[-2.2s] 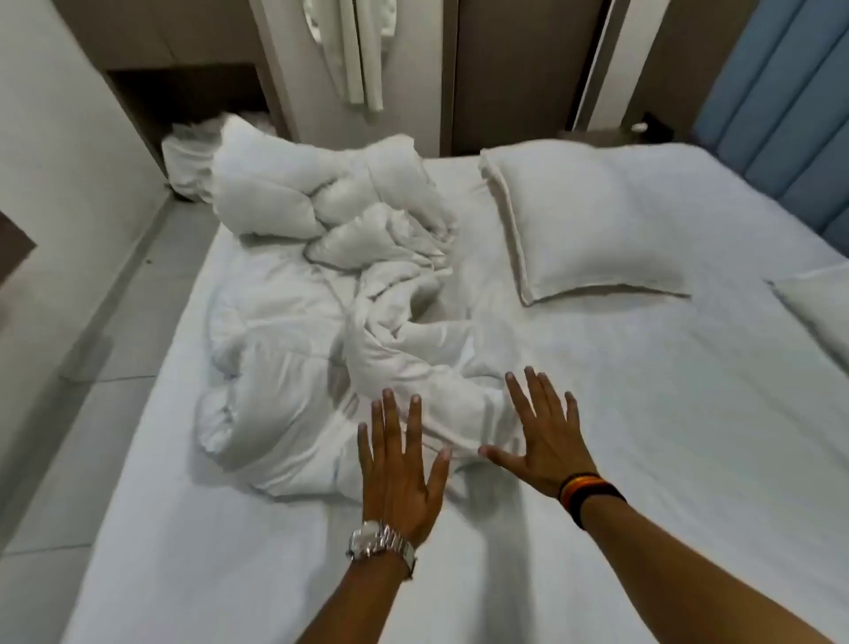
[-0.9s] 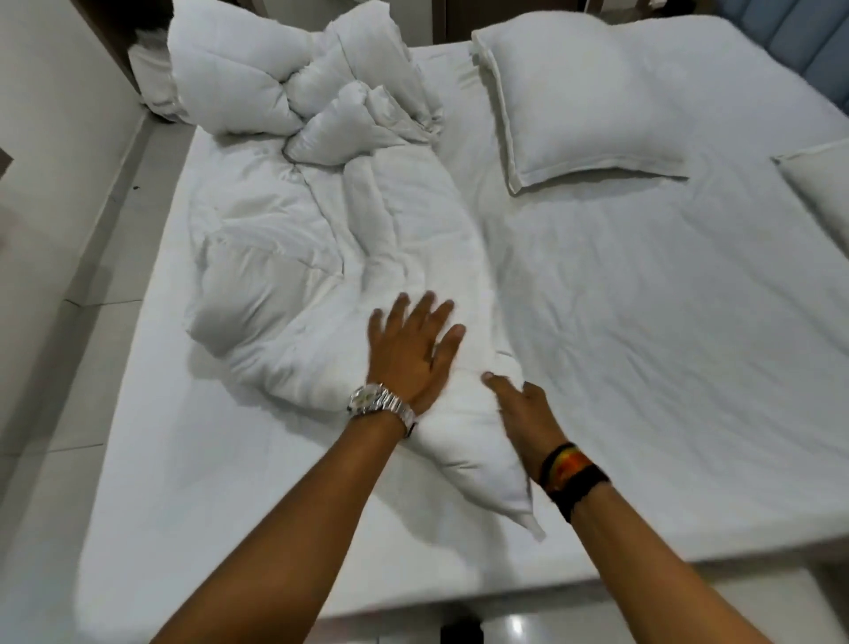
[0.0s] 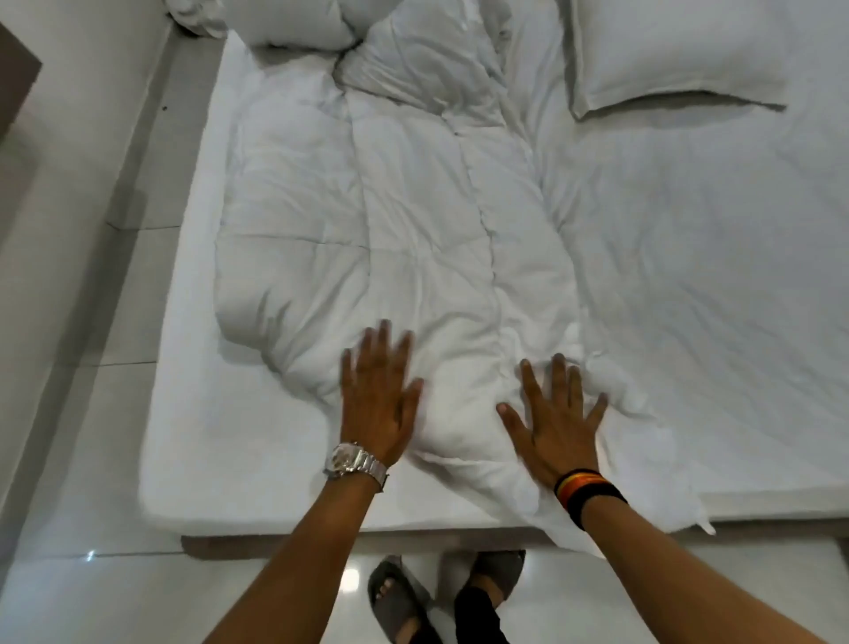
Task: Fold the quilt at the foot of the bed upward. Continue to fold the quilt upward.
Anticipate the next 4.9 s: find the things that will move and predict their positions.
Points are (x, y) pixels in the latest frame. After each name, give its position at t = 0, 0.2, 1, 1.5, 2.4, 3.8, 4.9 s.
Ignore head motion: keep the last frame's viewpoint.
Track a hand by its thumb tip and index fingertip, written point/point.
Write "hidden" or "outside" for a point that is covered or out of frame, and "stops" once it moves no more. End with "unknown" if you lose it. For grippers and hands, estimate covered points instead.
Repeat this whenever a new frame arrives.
white quilt: (391, 226) (376, 217) (276, 222) (309, 286) (341, 292) (417, 305) (372, 333)
left hand: (413, 377)/(400, 333) (263, 343)/(197, 336) (190, 370)/(177, 334) (252, 500)/(207, 458) (308, 508)/(257, 467) (557, 563)/(513, 490) (248, 511)/(155, 527)
right hand: (505, 405)/(529, 362) (409, 366)/(432, 314) (311, 361)/(339, 324) (324, 473)/(357, 411) (507, 466)/(581, 435) (599, 503)/(608, 473) (456, 504)/(483, 453)

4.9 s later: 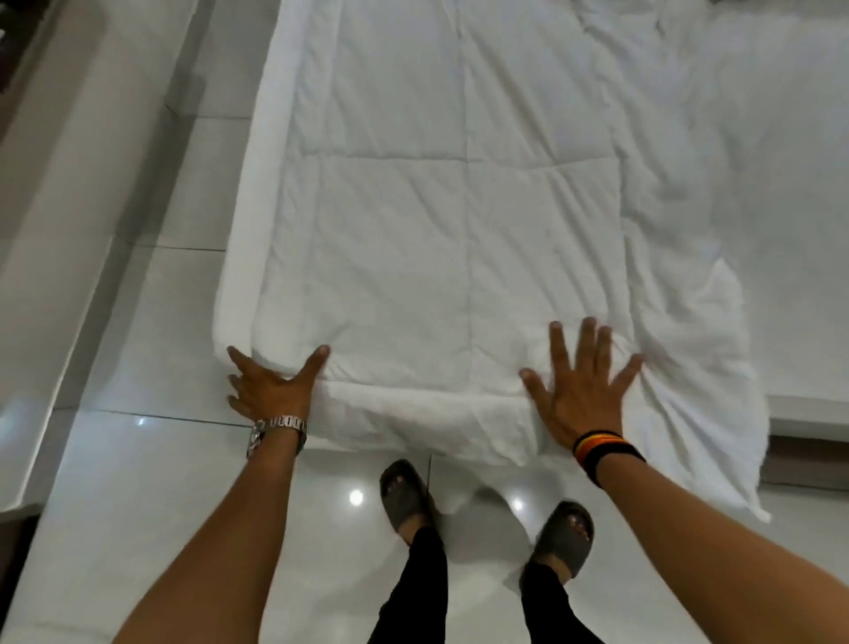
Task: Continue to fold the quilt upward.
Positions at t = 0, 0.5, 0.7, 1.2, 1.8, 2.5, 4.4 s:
white quilt: (484, 166) (430, 191) (433, 191) (454, 194) (449, 156) (417, 78) outside
left hand: (326, 348)/(236, 354) (248, 434)/(194, 427) (291, 395)/(217, 377) (436, 337)/(393, 301) (316, 277)/(275, 256) (258, 171)/(237, 174) outside
right hand: (530, 372)/(562, 329) (412, 367)/(442, 319) (424, 372)/(452, 322) (589, 338)/(684, 316) (441, 292)/(500, 245) (317, 195)/(370, 180) outside

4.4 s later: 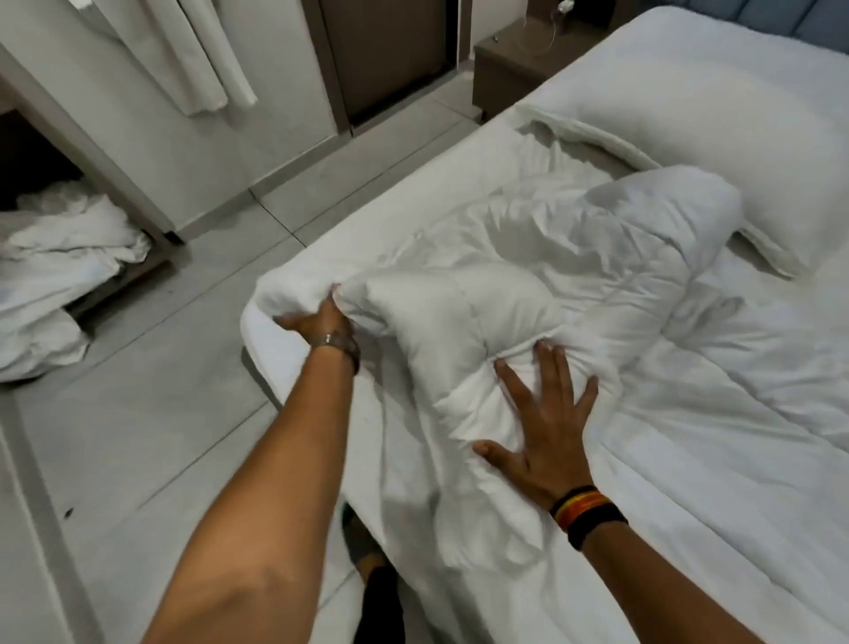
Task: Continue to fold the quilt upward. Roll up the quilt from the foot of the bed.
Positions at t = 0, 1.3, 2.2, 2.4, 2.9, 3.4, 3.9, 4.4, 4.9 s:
white quilt: (597, 378) (423, 278) (346, 183) (358, 226) (452, 218) (442, 253) (392, 223) (385, 257) (376, 286)
left hand: (335, 295)/(291, 315) (222, 265)/(192, 298) (313, 134)/(310, 118) (312, 159)/(307, 133) (437, 160)/(465, 136) (431, 152)/(458, 144) (411, 153)/(444, 144) (393, 168)/(406, 159) (391, 214)/(392, 237)
right hand: (475, 436)/(500, 363) (284, 258)/(319, 244) (331, 189)/(365, 186) (336, 188)/(369, 194) (407, 197)/(436, 209) (370, 217)/(388, 241) (276, 268)/(232, 321) (242, 275)/(218, 298) (282, 292)/(304, 305)

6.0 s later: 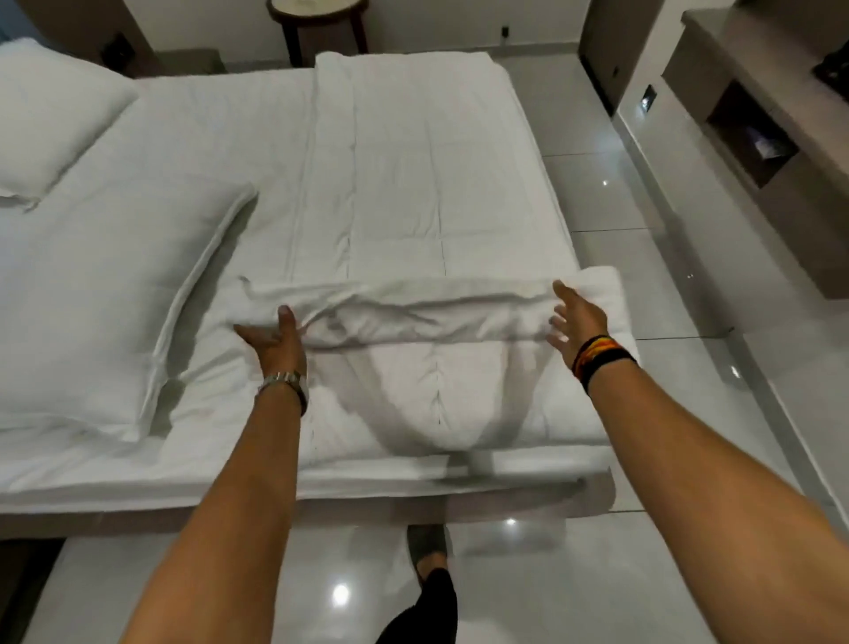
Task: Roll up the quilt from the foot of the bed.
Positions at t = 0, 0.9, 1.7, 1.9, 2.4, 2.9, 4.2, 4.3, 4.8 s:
white quilt: (424, 266) (435, 298) (451, 346) (429, 262) (428, 272) (444, 265) (430, 307) (431, 307) (439, 318)
left hand: (284, 306)/(234, 327) (313, 398)/(267, 439) (277, 383)/(177, 414) (302, 269)/(244, 271) (346, 318)/(318, 388) (368, 314)/(312, 345) (365, 349)/(339, 332) (366, 334)/(343, 318) (362, 400)/(306, 437)
right hand: (553, 286)/(556, 297) (559, 377)/(617, 420) (593, 358)/(690, 377) (541, 248)/(591, 240) (511, 302)/(585, 333) (538, 306)/(607, 308) (499, 307)/(519, 287) (496, 297)/(515, 279) (559, 368)/(626, 387)

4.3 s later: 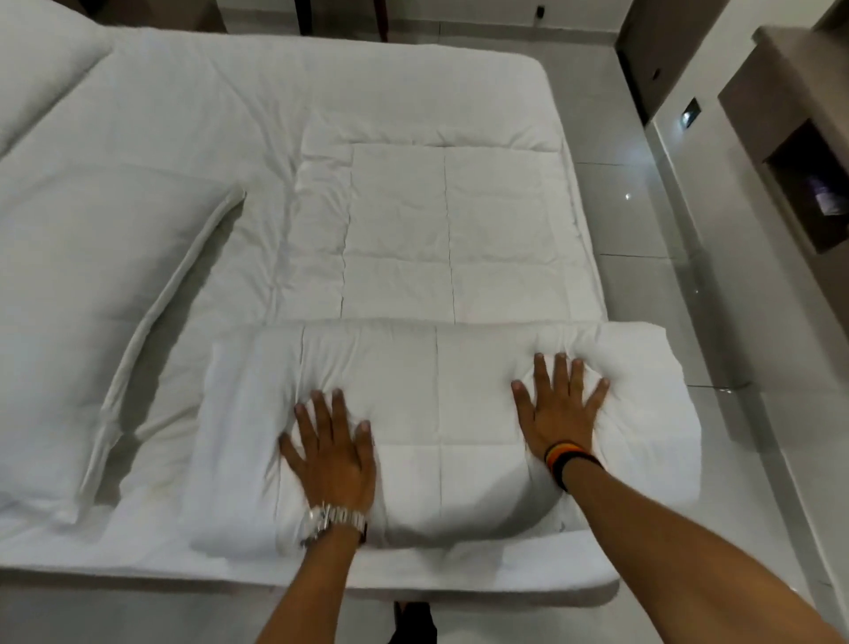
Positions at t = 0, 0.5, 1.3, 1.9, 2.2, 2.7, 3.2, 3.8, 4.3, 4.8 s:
white quilt: (444, 392) (455, 423) (464, 471) outside (458, 437) (438, 381) (449, 394) (455, 375) (499, 603) (463, 395)
left hand: (363, 427)/(336, 398) (353, 527)/(280, 561) (318, 523)/(236, 569) (271, 643)/outside (364, 401)/(327, 360) (381, 340)/(355, 314) (342, 463)/(262, 512) (336, 403)/(273, 468) (303, 621)/outside (365, 373)/(316, 331)
right hand: (522, 386)/(545, 359) (596, 504)/(671, 525) (616, 532)/(680, 580) (715, 627)/(792, 611) (541, 413)/(589, 359) (494, 337)/(525, 308) (592, 460)/(657, 515) (586, 405)/(626, 458) (688, 579)/(767, 623) (568, 367)/(598, 309)

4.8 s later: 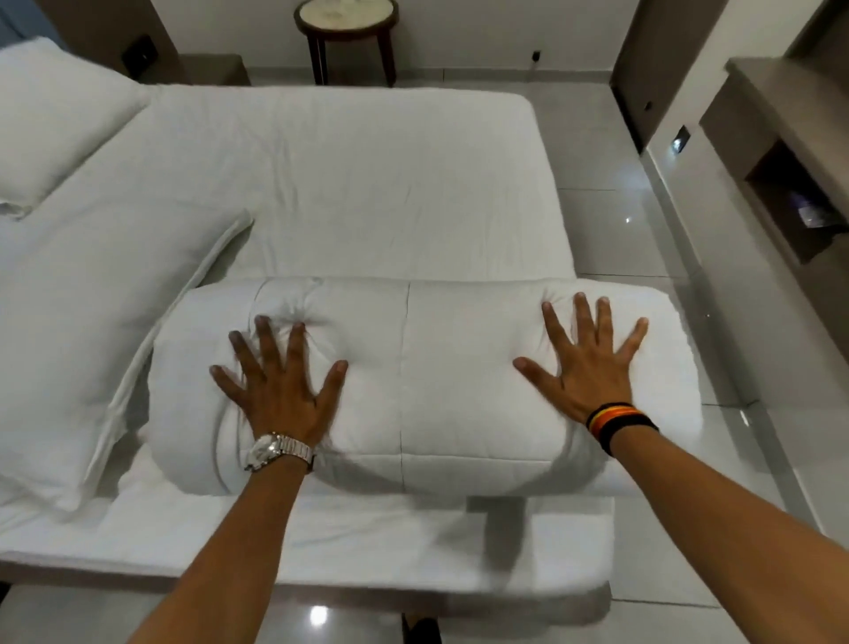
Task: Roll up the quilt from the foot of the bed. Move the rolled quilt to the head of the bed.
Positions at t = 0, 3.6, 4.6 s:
white quilt: (424, 385) outside outside
left hand: (335, 364)/(293, 327) outside outside
right hand: (521, 358)/(551, 305) outside outside

